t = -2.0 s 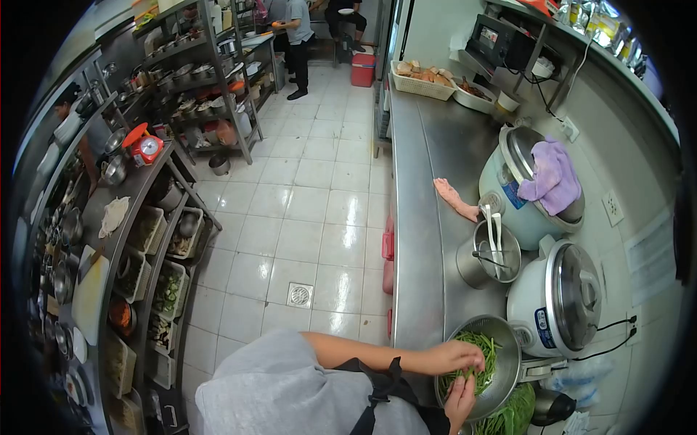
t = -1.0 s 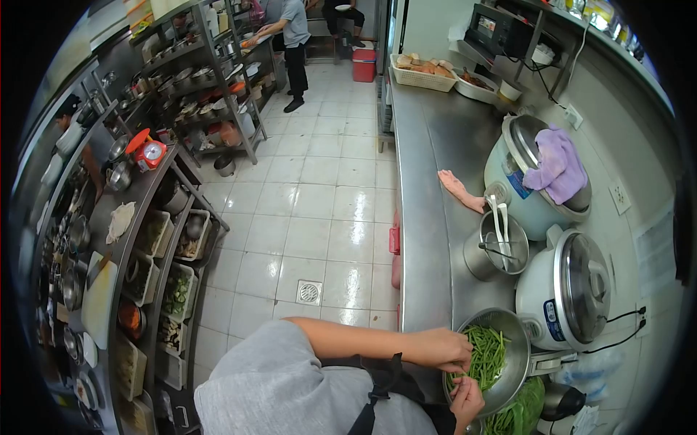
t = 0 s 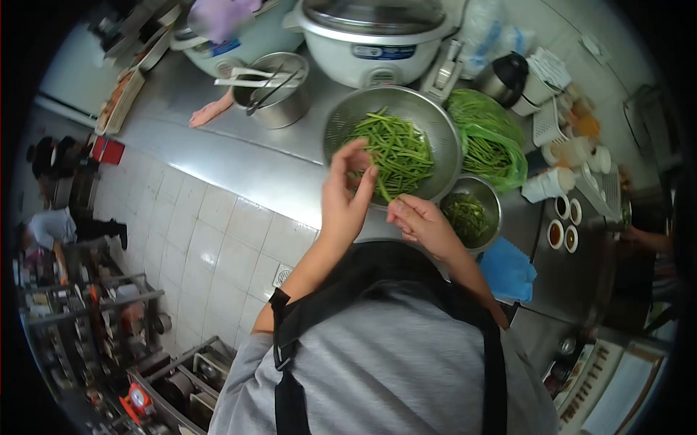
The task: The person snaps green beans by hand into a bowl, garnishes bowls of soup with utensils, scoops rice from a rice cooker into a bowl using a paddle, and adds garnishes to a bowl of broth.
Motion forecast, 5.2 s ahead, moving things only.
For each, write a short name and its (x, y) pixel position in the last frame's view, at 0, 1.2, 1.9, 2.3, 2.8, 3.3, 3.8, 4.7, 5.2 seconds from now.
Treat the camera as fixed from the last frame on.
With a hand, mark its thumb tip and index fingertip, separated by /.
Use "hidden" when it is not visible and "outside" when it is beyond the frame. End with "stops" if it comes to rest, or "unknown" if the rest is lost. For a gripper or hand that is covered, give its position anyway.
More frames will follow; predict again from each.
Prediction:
green bean: hidden hidden (503, 173) (524, 162) (504, 206) (508, 207) (507, 209) (491, 194) hidden
left hand: (377, 168)/(368, 146) (485, 164)/(494, 160) (502, 143)/(505, 142) (528, 155)/(543, 151) (489, 210)/(494, 202) (498, 211)/(507, 198) (499, 209)/(510, 202) (490, 196)/(491, 188) (404, 163)/(383, 143)
right hand: (395, 208)/(387, 219) (474, 220)/(477, 208) (518, 197)/(521, 182) (519, 180)/(511, 171) (520, 211)/(508, 222) (521, 214)/(506, 224) (511, 216)/(514, 209) (490, 211)/(478, 220) (491, 209)/(490, 192)

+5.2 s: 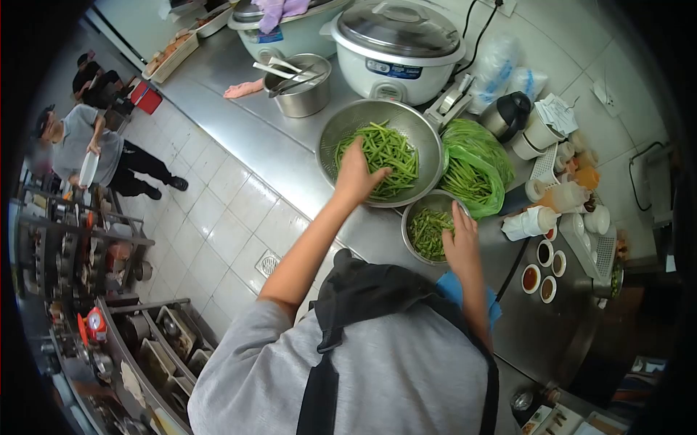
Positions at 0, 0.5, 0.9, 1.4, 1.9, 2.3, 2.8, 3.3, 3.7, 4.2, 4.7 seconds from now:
blue cloth: (457, 294) (457, 294) (457, 294) (462, 283) (470, 288) (342, 301) (350, 350) (390, 388) (436, 423) stops
left hand: (380, 161)/(365, 141) (442, 243)/(449, 228) (399, 247)/(390, 246) (435, 308)/(440, 308) (411, 322)/(420, 314) (358, 302)/(379, 311) (324, 363)/(340, 366) (366, 388)/(374, 370) (361, 391)/(371, 376) (332, 362)/(337, 351) (292, 318)/(290, 318)
right hand: (451, 219)/(455, 205) (464, 242)/(432, 227) (454, 277)/(460, 281) (463, 287)/(468, 279) (457, 296)/(467, 290) (338, 344)/(338, 319) (328, 361)/(330, 355) (391, 412)/(400, 408) (459, 434)/(471, 431) (384, 403)/(388, 388) (367, 289)/(362, 247)

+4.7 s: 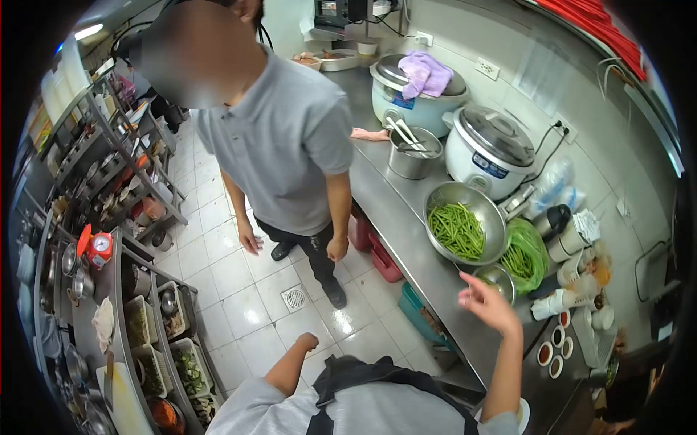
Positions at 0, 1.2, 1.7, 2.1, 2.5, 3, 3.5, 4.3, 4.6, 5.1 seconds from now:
metal tongs: (413, 147) (429, 157) (524, 379) outside (503, 431) outside outside outside outside (494, 300)
left hand: (320, 346)/(317, 346) (309, 238)/(310, 241) (340, 277)/(343, 281) (373, 332)/(377, 333) (374, 331)/(371, 332) (370, 333)/(372, 335) (374, 337)/(375, 339) (375, 346)/(375, 346) (371, 341)/(372, 342) (472, 316)/(476, 332)
right hand: (462, 303)/(464, 273) (434, 168)/(438, 167) (510, 397)/(518, 398) outside outside outside outside outside outside (474, 342)/(506, 320)

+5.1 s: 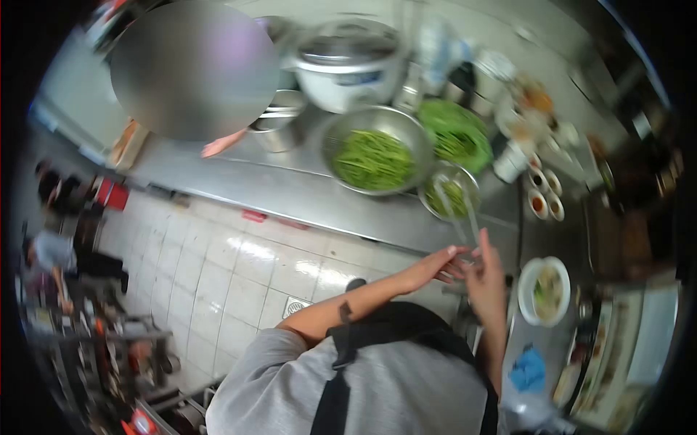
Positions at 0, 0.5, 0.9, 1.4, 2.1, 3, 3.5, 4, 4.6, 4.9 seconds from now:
white bowl of soup on a plate: (543, 291) (543, 291) (543, 291) (543, 291) (548, 293) (565, 287) (573, 271) (584, 259) (591, 259) (593, 258)
metal tongs: (460, 212) (271, 113) hidden hidden hidden hidden hidden hidden hidden hidden
wooden clothespin: (580, 296) (580, 296) (580, 296) (582, 297) (609, 391) hidden hidden hidden hidden hidden
pinch of green herbs: hidden hidden hidden hidden hidden hidden hidden hidden (624, 309) (634, 293)
left hand: (449, 248)/(464, 253) (280, 106)/(295, 113) (301, 120)/(317, 131) (282, 109)/(295, 117) (513, 280)/(513, 272) (528, 278)/(530, 270) (541, 263)/(540, 252) (556, 251)/(554, 235) (560, 246)/(558, 242) (562, 245)/(560, 241)
right hand: (470, 269)/(487, 228) (348, 267)/(350, 229) (540, 315)/(542, 311) (576, 308)/(580, 304) (610, 387)/(610, 388) (617, 368)/(623, 369) (598, 309)/(596, 316) (606, 321)/(606, 323) (603, 331)/(603, 327) (614, 318)/(612, 314)

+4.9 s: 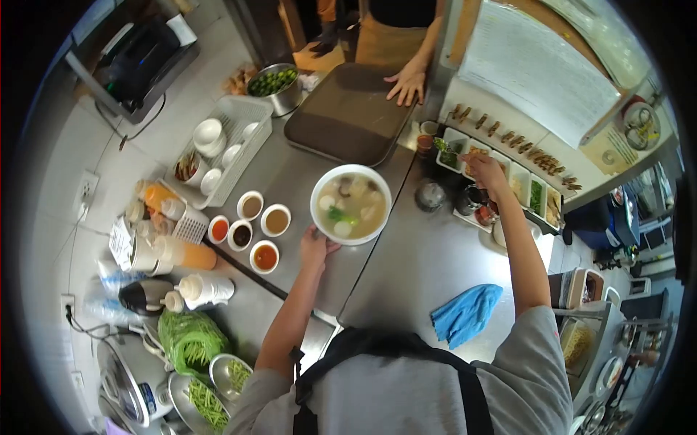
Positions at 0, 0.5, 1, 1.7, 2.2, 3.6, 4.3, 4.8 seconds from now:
white bowl of soup on a plate: (351, 204) (348, 205) (349, 195) (341, 188) stops
long paper order ticket: hidden hidden hidden hidden hidden (156, 84) (313, 265) (297, 253)
pinch of green herbs: (444, 147) (349, 191) (349, 191) (349, 191) (349, 191) hidden hidden hidden
left hand: (325, 230)/(321, 224) (326, 230)/(318, 222) (325, 219)/(322, 217) (327, 263)/(327, 254) (320, 266)/(322, 253) (145, 127)/(132, 91) (327, 291)/(310, 267) (304, 271)/(295, 244)
right hand: (467, 160)/(459, 160) (441, 156)/(439, 153) (468, 165)/(472, 167) (485, 163)/(484, 160) (494, 167)/(490, 161) (422, 254)/(433, 268) (315, 277)/(316, 275) (477, 305)/(480, 292)

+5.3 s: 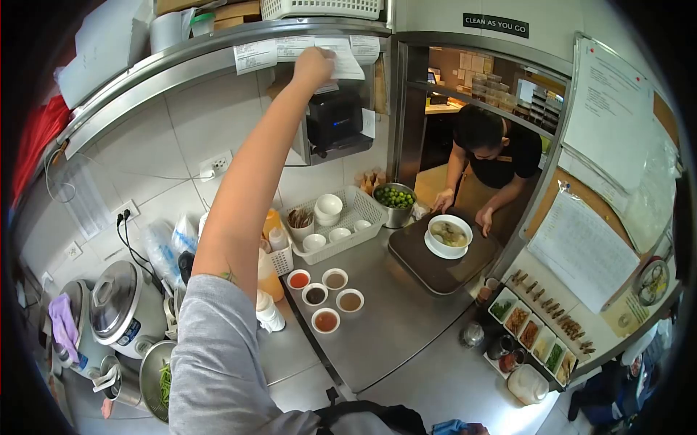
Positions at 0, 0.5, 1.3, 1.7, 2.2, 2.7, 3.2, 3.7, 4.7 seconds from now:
blue cloth: (449, 427) (440, 421) (427, 411) (427, 411) hidden hidden hidden hidden hidden
small printed paper slip: hidden hidden (354, 193) (327, 258) (189, 261) (210, 216) (201, 206) (213, 229) (213, 229)
small white bowl: (328, 207) (328, 207) (328, 207) (328, 207) (328, 207) (328, 207) (328, 207) (305, 225) (208, 308)

